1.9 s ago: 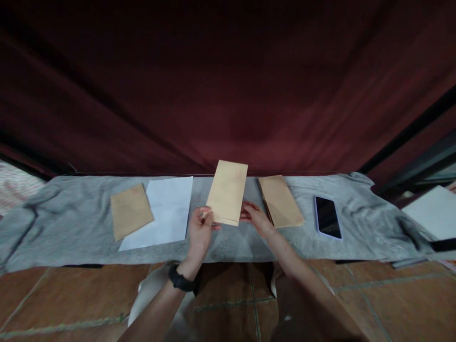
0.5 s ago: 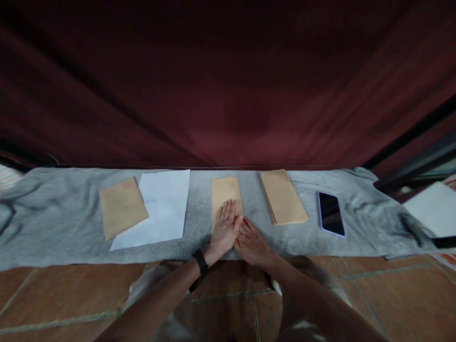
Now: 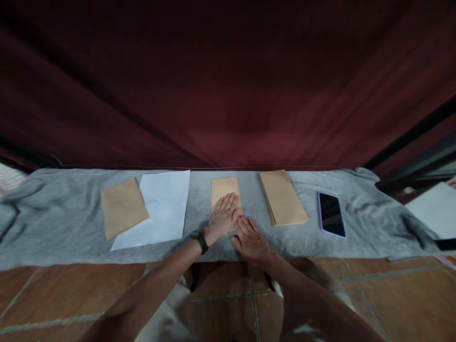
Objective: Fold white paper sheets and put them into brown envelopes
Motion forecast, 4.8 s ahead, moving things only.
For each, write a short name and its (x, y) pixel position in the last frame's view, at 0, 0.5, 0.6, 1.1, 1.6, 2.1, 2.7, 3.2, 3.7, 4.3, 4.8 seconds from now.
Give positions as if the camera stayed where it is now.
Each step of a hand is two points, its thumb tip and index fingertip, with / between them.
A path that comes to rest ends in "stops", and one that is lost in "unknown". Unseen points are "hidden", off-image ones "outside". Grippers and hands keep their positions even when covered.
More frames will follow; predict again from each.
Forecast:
brown envelope: (227, 202) (227, 204) (227, 204) (226, 203) (225, 203) (225, 204) (225, 197) (237, 182) (229, 197) stops
left hand: (236, 211)/(237, 199) (241, 193)/(238, 182) (239, 195)/(237, 184) (230, 220)/(232, 206) (233, 222)/(237, 208) (227, 222)/(221, 206) (227, 216)/(211, 194) (227, 206)/(219, 194) (227, 221)/(226, 209) (226, 210)/(227, 199) (238, 223)/(242, 208)
right hand: (233, 238)/(233, 222) (232, 238)/(232, 220) (232, 238)/(232, 220) (236, 237)/(232, 220) (240, 225)/(234, 211) (242, 224)/(235, 212) (233, 226)/(231, 210) (244, 205)/(240, 207) (244, 211)/(247, 211) (245, 221)/(247, 209) (244, 222)/(243, 209)

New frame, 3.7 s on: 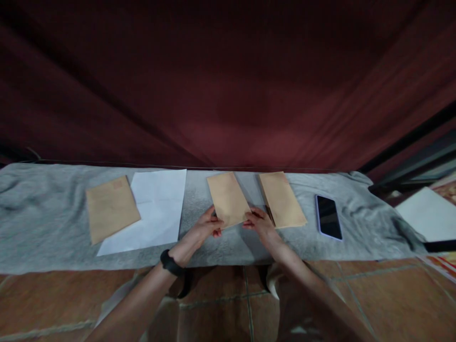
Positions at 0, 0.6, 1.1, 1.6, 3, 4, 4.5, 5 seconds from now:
brown envelope: (228, 199) (230, 202) (229, 201) (229, 201) (226, 205) (228, 198) (223, 190) (229, 202)
left hand: (226, 224)/(225, 210) (225, 212)/(226, 201) (237, 226)/(241, 210) (246, 242)/(250, 225) (248, 250)/(248, 233) (231, 224)/(235, 208) (222, 206)/(223, 200) (224, 218)/(211, 200)
right hand: (244, 213)/(247, 213) (244, 223)/(246, 211) (243, 224)/(242, 210) (248, 211)/(241, 206) (220, 202)/(218, 191) (242, 204)/(240, 204) (225, 217)/(226, 214) (239, 226)/(240, 220)

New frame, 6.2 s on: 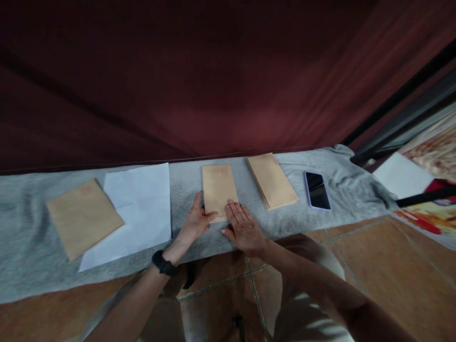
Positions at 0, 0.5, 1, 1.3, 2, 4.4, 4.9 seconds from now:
brown envelope: (219, 192) (222, 189) (218, 183) (223, 182) (273, 173) (270, 179) (270, 178)
left hand: (219, 213)/(201, 194) (219, 203)/(217, 195) (219, 196)/(214, 193) (224, 194)/(218, 188) (273, 188)/(265, 174) (261, 165)/(260, 166) (262, 165)/(263, 164)
right hand: (223, 231)/(226, 207) (237, 215)/(226, 196) (242, 199)/(237, 196) (253, 196)/(255, 197) (299, 193)/(294, 190) (287, 171)/(280, 173) (281, 170)/(276, 171)

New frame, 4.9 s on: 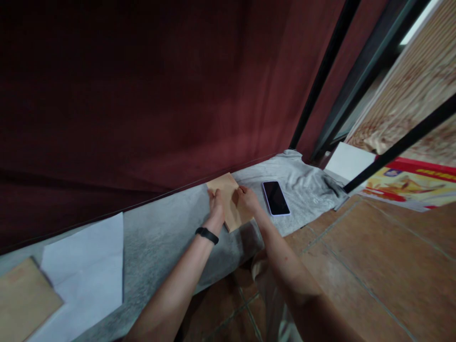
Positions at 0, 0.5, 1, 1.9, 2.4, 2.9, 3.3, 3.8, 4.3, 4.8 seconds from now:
white paper sheet: (76, 283) (76, 283) (76, 283) (79, 284) (83, 281) (153, 251) (177, 237) (179, 240) stops
right hand: (236, 190)/(234, 191) (242, 194)/(240, 195) (242, 197)/(239, 194) (206, 221)/(200, 210) (192, 237)/(183, 230) (179, 235)/(178, 237) (187, 232)/(187, 227) (193, 228)/(192, 216) (175, 252)/(173, 238) (197, 225)/(197, 211)

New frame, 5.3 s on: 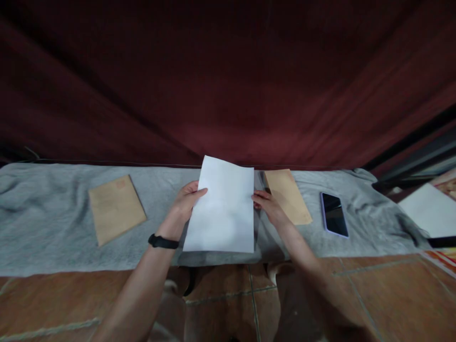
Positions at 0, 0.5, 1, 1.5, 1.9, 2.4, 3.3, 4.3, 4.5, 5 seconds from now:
white paper sheet: (223, 204) (229, 196) (223, 201) (220, 209) (222, 209) (222, 210) (227, 211) (226, 218) (226, 204) (225, 197)
left hand: (211, 191)/(208, 187) (198, 189)/(197, 188) (197, 213)/(211, 207) (202, 211)/(213, 205) (246, 219)/(250, 207) (227, 192)/(227, 182) (205, 230)/(204, 228) (205, 241)/(207, 237) (203, 218)/(199, 223) (204, 203)/(201, 211)
right hand: (252, 195)/(251, 195) (268, 189)/(265, 190) (257, 227)/(241, 213) (246, 249)/(232, 243) (243, 253)/(230, 240) (244, 252)/(232, 239) (251, 233)/(244, 228) (249, 232)/(244, 231) (250, 216)/(249, 222) (249, 202)/(249, 210)

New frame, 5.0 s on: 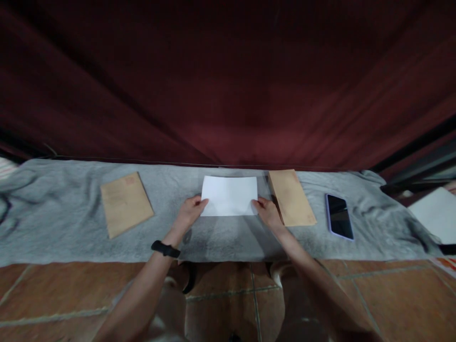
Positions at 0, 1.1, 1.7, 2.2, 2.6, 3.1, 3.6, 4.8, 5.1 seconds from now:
left hand: (209, 201)/(205, 209) (207, 201)/(204, 203) (220, 196)/(216, 189) (232, 196)/(229, 186) (220, 196)/(215, 185) (217, 196)/(212, 183) (230, 206)/(232, 191) (216, 195)/(209, 185) (212, 196)/(205, 185)
right hand: (253, 201)/(253, 209) (237, 202)/(236, 191) (231, 207)/(233, 194) (235, 207)/(234, 195) (243, 203)/(247, 191) (242, 196)/(245, 185) (226, 194)/(224, 187) (240, 198)/(244, 186) (244, 199)/(250, 187)

